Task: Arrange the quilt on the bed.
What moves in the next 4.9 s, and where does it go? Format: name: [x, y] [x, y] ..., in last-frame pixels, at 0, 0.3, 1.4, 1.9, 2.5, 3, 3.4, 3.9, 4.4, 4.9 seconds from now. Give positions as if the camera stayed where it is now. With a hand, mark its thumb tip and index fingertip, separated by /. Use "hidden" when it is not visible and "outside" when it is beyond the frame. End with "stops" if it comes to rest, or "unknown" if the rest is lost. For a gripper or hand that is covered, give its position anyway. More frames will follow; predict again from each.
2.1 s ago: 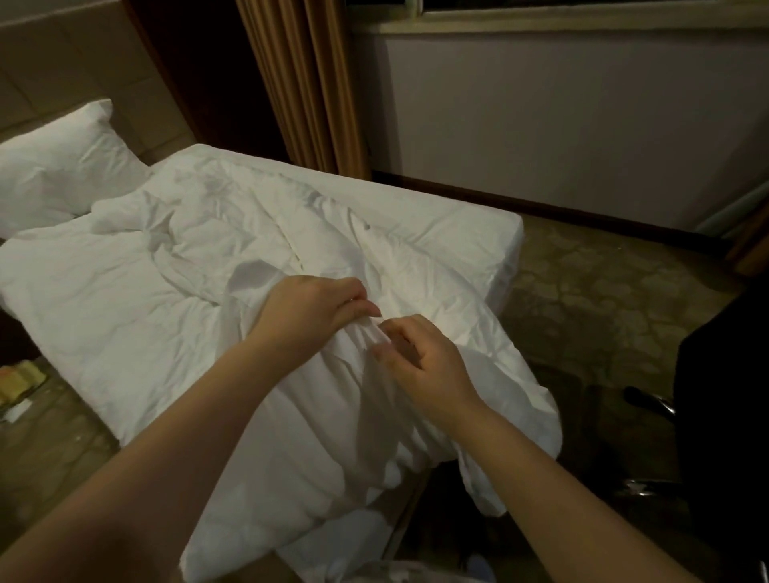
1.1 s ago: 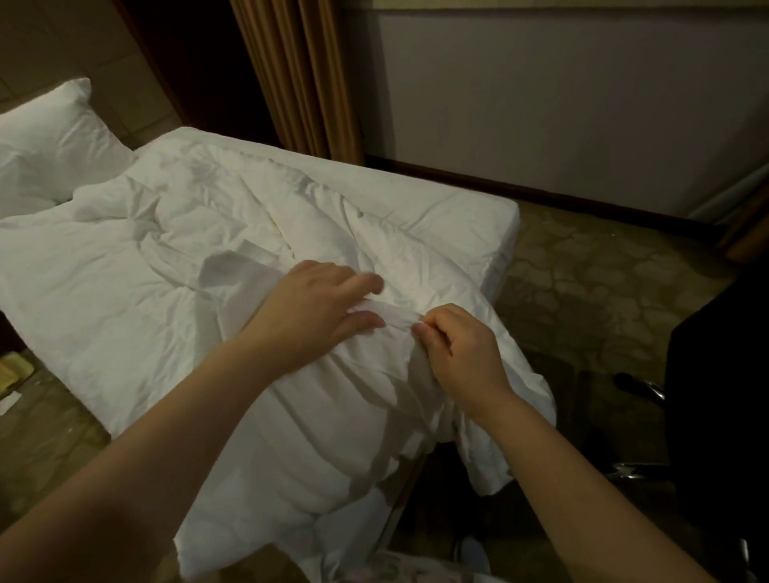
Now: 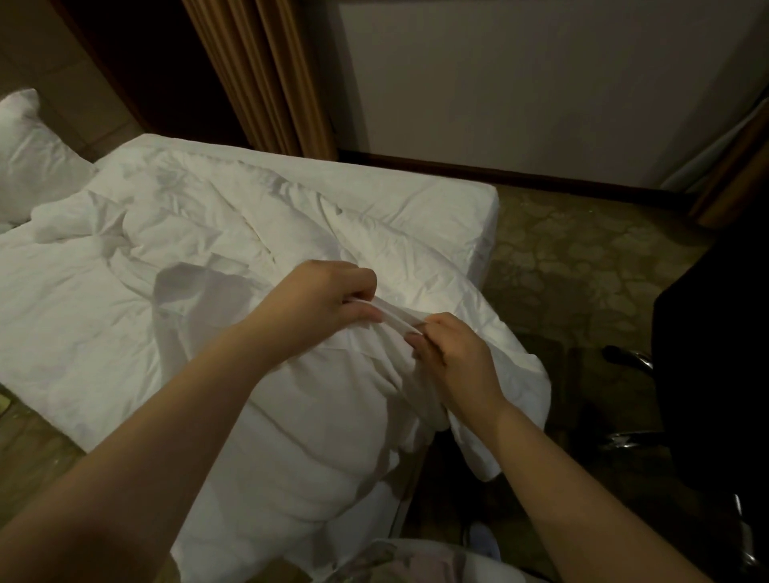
white quilt: [234, 301] [218, 280] [250, 288] [247, 288] [231, 285] [220, 290] [277, 342] [261, 338] [203, 312] [235, 303]
left hand: [383, 311]/[356, 305] [362, 295]/[341, 284] [389, 281]/[380, 294] [373, 275]/[366, 289] [353, 272]/[349, 283] [340, 267]/[338, 277] [319, 260]/[316, 272] [272, 239]/[273, 251] [309, 294]/[304, 288] [386, 339]/[362, 314]
right hand: [408, 327]/[410, 342] [404, 310]/[410, 332] [395, 312]/[403, 314] [409, 315]/[408, 315] [433, 317]/[429, 320] [391, 333]/[404, 317] [394, 329]/[396, 318] [370, 331]/[386, 322] [351, 305]/[358, 314] [390, 319]/[381, 319]

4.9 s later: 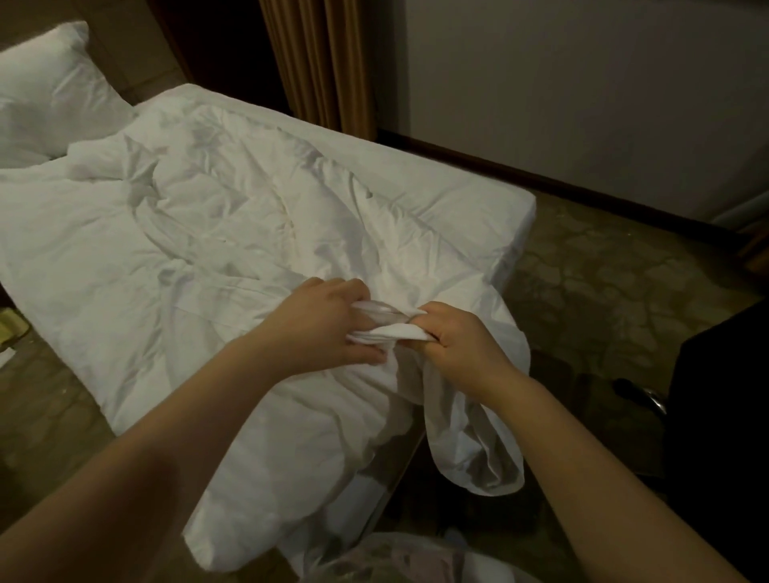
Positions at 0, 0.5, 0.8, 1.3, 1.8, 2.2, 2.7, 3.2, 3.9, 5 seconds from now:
white quilt: [246, 288] [246, 293] [252, 294] [247, 289] [244, 286] [239, 282] [258, 296] [259, 305] [255, 315] [246, 298]
left hand: [397, 355]/[376, 319] [349, 349]/[357, 342] [373, 328]/[385, 322] [371, 330]/[377, 328] [358, 311]/[374, 301] [347, 308]/[369, 294] [369, 316]/[389, 305] [373, 323]/[392, 311] [378, 331]/[384, 326] [357, 322]/[360, 318]
right hand: [404, 331]/[395, 328] [407, 320]/[387, 304] [408, 318]/[408, 313] [407, 327]/[405, 321] [433, 352]/[428, 333] [462, 337]/[472, 324] [449, 322]/[443, 323] [433, 351]/[433, 341] [417, 332]/[417, 326] [444, 350]/[448, 352]

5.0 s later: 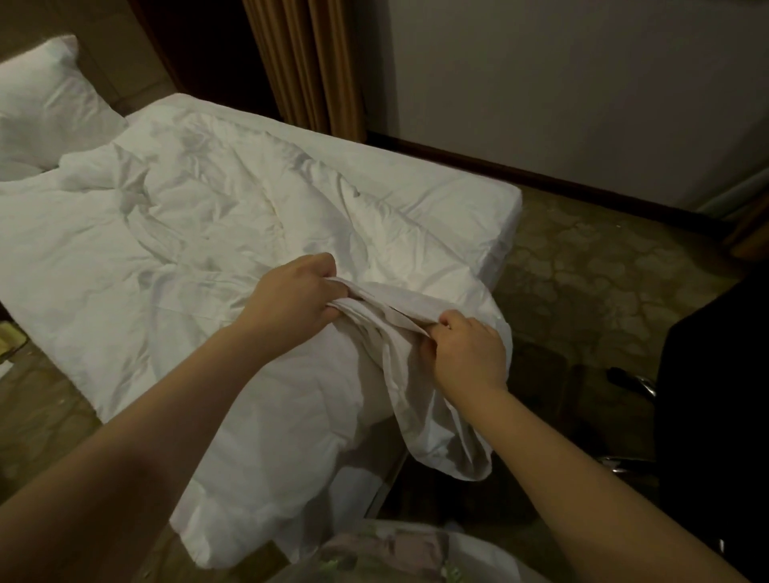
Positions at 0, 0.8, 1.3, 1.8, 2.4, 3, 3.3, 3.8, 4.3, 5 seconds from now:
white quilt: [228, 288] [218, 292] [221, 299] [205, 307] [201, 315] [182, 307] [189, 307] [181, 299] [231, 348] [224, 346]
left hand: [336, 307]/[340, 305] [336, 306]/[338, 302] [343, 325]/[345, 323] [341, 289]/[345, 287] [332, 301]/[339, 294] [310, 290]/[320, 286] [321, 280]/[325, 276] [325, 267]/[328, 265] [313, 244]/[316, 242] [273, 186]/[268, 198]
right hand: [425, 334]/[429, 337] [453, 348]/[457, 347] [425, 350]/[416, 318] [437, 333]/[452, 327] [435, 401]/[437, 386] [431, 367]/[435, 374] [409, 380]/[425, 371] [357, 365]/[399, 341] [376, 350]/[415, 328] [350, 368]/[409, 342]

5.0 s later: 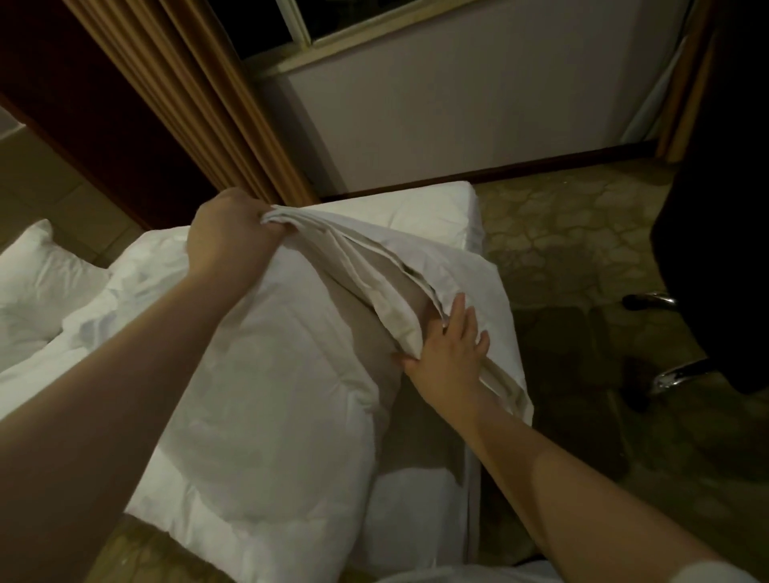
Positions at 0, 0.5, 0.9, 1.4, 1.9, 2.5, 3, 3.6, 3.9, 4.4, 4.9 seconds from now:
white quilt: [282, 361] [263, 362] [237, 349] [311, 269] [330, 259] [320, 274] [326, 282] [357, 317] [363, 316] [358, 315] [352, 316]
left hand: [279, 207]/[276, 223] [272, 286]/[269, 291] [348, 365]/[337, 329] [435, 248]/[419, 235] [393, 227]/[403, 217] [393, 248]/[416, 234] [403, 235]/[418, 225] [369, 241]/[391, 219] [376, 243]/[399, 222] [380, 233]/[396, 216] [367, 240]/[381, 217]
right hand: [392, 347]/[431, 308] [433, 303]/[442, 302] [427, 287]/[442, 291] [443, 239]/[449, 245] [466, 272]/[453, 258] [488, 250]/[471, 236] [531, 281]/[515, 277] [558, 278]/[555, 278] [588, 230]/[588, 232] [553, 302]/[561, 305] [617, 281]/[621, 283]

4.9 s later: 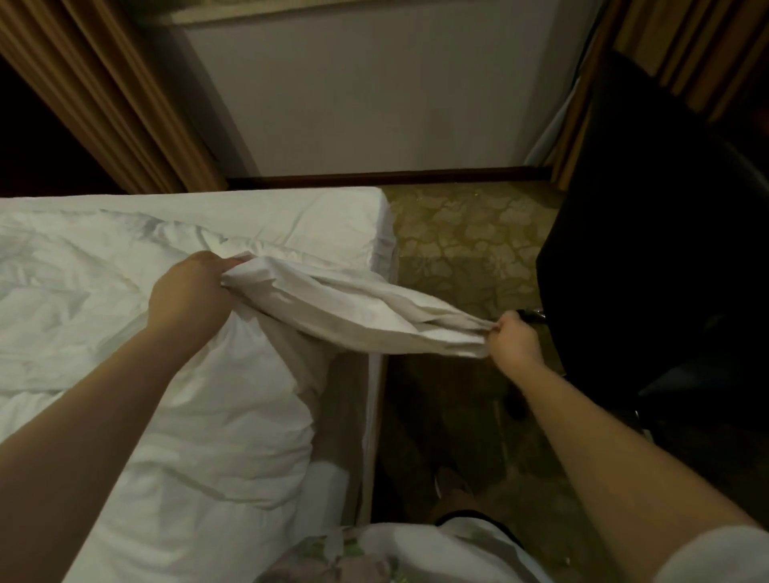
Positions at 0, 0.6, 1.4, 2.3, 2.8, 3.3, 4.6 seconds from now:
white quilt: [198, 373] [95, 371] [224, 355] [255, 360] [280, 390] [310, 431] [180, 332]
left hand: [220, 281]/[243, 251] [207, 331]/[246, 302] [307, 398]/[291, 353] [381, 425]/[372, 387] [486, 402]/[475, 367] [524, 436]/[513, 396] outside
right hand: [494, 328]/[497, 330] [513, 233]/[512, 235] [521, 191]/[516, 187] [521, 183]/[506, 183] [516, 270]/[505, 291] [490, 362]/[475, 383] [417, 472]/[384, 429]

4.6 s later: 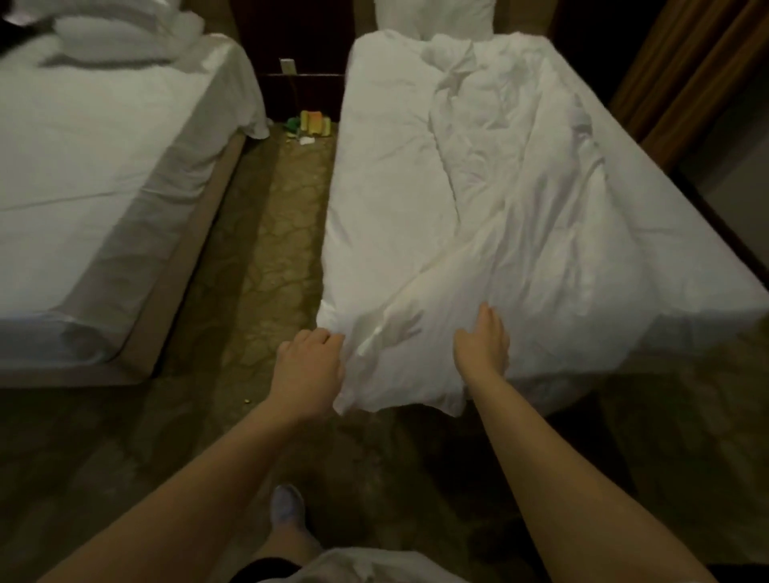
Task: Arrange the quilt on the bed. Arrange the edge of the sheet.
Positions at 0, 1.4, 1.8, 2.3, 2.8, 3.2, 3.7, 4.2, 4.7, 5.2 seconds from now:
white quilt: [481, 228] [481, 228] [481, 228] [481, 228] [481, 228] [448, 35] outside [400, 16] [394, 21] outside
left hand: [342, 350]/[346, 336] outside outside outside [440, 25]/[453, 19] [436, 35]/[433, 36] outside [362, 18]/[366, 17] [364, 33]/[361, 39] outside
right hand: [465, 329]/[487, 303] [319, 3]/outside outside outside [447, 25]/[461, 24] [434, 34]/[442, 43] outside/[407, 2] [372, 22]/[376, 26] [370, 30]/[369, 37] outside

